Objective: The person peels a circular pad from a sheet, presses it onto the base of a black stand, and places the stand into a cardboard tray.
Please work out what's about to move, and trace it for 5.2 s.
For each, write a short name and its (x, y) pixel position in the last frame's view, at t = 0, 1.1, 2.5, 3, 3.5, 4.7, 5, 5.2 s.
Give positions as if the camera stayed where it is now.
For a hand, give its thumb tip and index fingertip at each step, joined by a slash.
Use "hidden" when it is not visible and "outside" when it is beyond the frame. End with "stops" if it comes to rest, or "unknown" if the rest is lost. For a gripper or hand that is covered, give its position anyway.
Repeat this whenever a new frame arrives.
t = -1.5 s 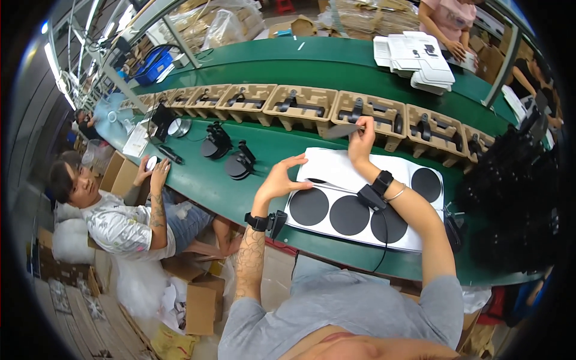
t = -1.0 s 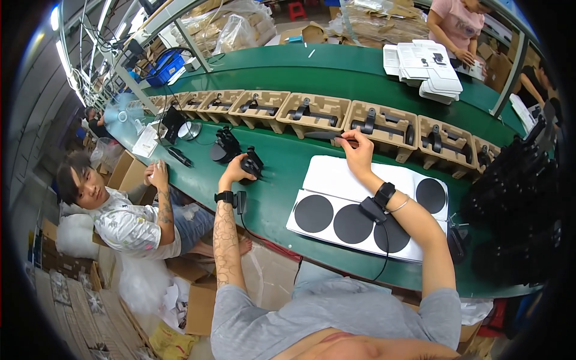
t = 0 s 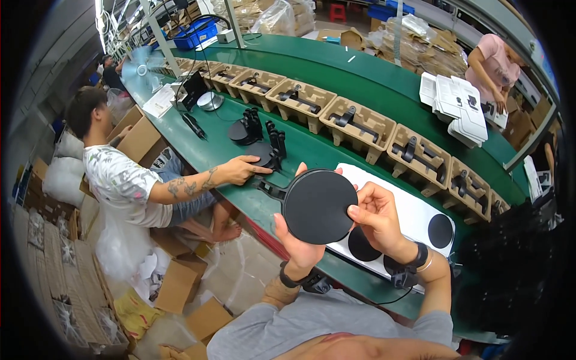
black circular pad: (320, 206) (303, 205) hidden hidden hidden hidden hidden hidden
black stand with round base: (313, 205) (295, 200) (365, 127) (361, 137) stops
black circular pad: (440, 230) (440, 230) (440, 230) (440, 230) (382, 223) (410, 246) (311, 130) (280, 142)
left hand: (269, 209)/(300, 163) (271, 225)/(284, 167) (319, 219)/(318, 200) (316, 218)/(314, 199) (315, 220)/(313, 194) (287, 201)/(287, 192) (215, 164)/(203, 143) (220, 162)/(217, 138)
right hand: (350, 207)/(356, 205) (328, 203)/(345, 205) (374, 132)/(378, 134) (358, 152)/(365, 155) (396, 224)/(389, 216) (431, 251)/(452, 250) (339, 134)/(345, 128) (306, 149)/(308, 147)

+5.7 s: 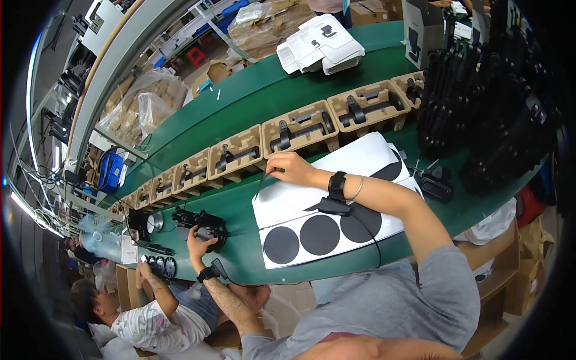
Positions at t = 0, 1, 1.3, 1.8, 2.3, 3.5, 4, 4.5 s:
black circular pad: (266, 177) (254, 236) (242, 241) (233, 249) (232, 249) (213, 227) (220, 160) hidden
black stand with round base: (208, 233) (213, 248) (216, 256) (223, 253) (209, 260) (164, 253) (197, 172) (209, 141)
right hand: (263, 180)/(264, 176) (281, 203)/(285, 200) (277, 204)/(280, 202) (271, 214)/(274, 208) (263, 215)/(268, 211) (250, 221)/(228, 210) (236, 146)/(232, 133) (221, 134)/(222, 131)

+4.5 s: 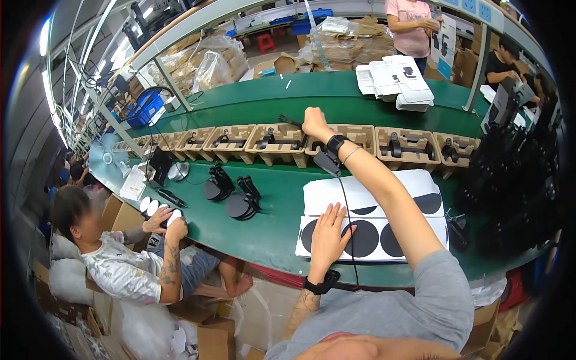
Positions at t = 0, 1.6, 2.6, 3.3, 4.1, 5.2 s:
black stand with round base: (304, 124) (301, 140) stops
white backing sheet: (360, 192) (548, 221) (469, 309) stops
black stand with round base: (240, 205) (229, 194) (178, 209) (284, 239) (299, 237) (305, 243)
black circular pad: (395, 240) (395, 240) (395, 240) (355, 256) (420, 222) (307, 245)
left hand: (352, 226)/(343, 208) (235, 197)/(220, 187) (183, 210)/(172, 209) (256, 241)/(274, 213) (275, 237)/(288, 210) (264, 241)/(307, 199)

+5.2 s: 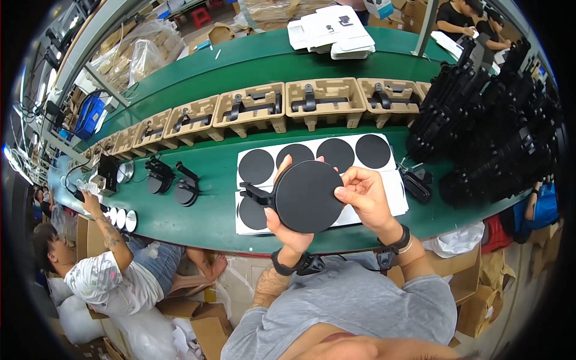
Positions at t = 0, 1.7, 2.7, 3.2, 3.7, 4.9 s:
black stand with round base: (303, 196) (313, 90) (434, 96) stops
black circular pad: (309, 196) (326, 93) hidden hidden hidden hidden
black stand with round base: (185, 193) (185, 193) (138, 205) (238, 173) (245, 180) (352, 206)
black circular pad: (373, 151) (373, 151) (341, 165) (341, 155) (384, 161) (343, 206)
left hand: (263, 206)/(291, 156) (230, 200)/(231, 177) (144, 209)/(138, 199) (222, 171)/(233, 156) (229, 179)/(241, 166) (302, 224)/(329, 160)
right hand: (336, 192)/(340, 189) (335, 98)/(338, 86) (345, 171)/(332, 158) (345, 157)/(335, 148) (397, 168)/(402, 160) (375, 206)/(384, 201)

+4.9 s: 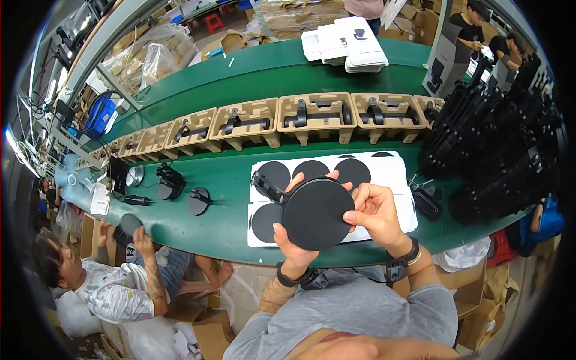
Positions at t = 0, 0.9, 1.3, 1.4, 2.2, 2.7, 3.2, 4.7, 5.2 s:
black stand with round base: (311, 211) (292, 220) (245, 183) (246, 138) (264, 113) (223, 118) stops
black circular pad: (318, 214) (298, 220) (279, 171) (282, 131) hidden hidden hidden hidden hidden
black stand with round base: hidden (187, 196) (187, 196) (187, 196) (192, 193) (156, 206) (274, 178) hidden (203, 225)
black circular pad: (352, 172) (352, 172) (352, 172) (352, 172) (352, 172) (352, 172) (344, 163) (213, 217) (193, 227)
left hand: (268, 225)/(302, 170) (283, 230)/(285, 177) (270, 199)/(261, 168) (244, 197)/(241, 179) (192, 210)/(189, 178) (183, 202)/(148, 187) (309, 178)/(278, 154) unknown
right hand: (346, 215)/(356, 211) (293, 248)/(292, 196) (302, 174)/(293, 156) (296, 129)/(292, 119) (283, 110)/(290, 102) (338, 136)/(329, 127) (354, 155)/(344, 148) (282, 209)/(285, 203) (273, 218)/(276, 214)

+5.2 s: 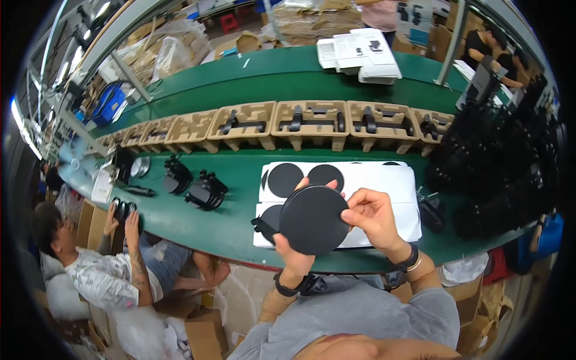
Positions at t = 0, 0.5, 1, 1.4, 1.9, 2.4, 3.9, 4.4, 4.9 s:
black stand with round base: (309, 220) (306, 219) (292, 205) (278, 189) (296, 103) (300, 117) (313, 110) stops
black circular pad: (315, 220) (313, 217) (298, 202) (280, 188) (298, 105) hidden hidden hidden hidden
black circular pad: (325, 176) (325, 176) (325, 176) (325, 176) (325, 176) (325, 176) (345, 179) (361, 149) (346, 168)
left hand: (270, 233)/(308, 177) (300, 233)/(298, 179) (284, 219)/(269, 190) (273, 207)/(267, 200) (301, 216)/(309, 201) (295, 213)/(293, 208) (336, 180)/(314, 174) (240, 203)/(219, 194) (212, 205)/(206, 187)
right hand: (344, 213)/(347, 210) (337, 206)/(351, 206) (326, 215)/(320, 205) (304, 174)/(294, 162) (300, 88)/(300, 85) (294, 128)/(306, 124) (346, 167)/(338, 158) (370, 132)/(371, 131) (353, 151)/(352, 145)

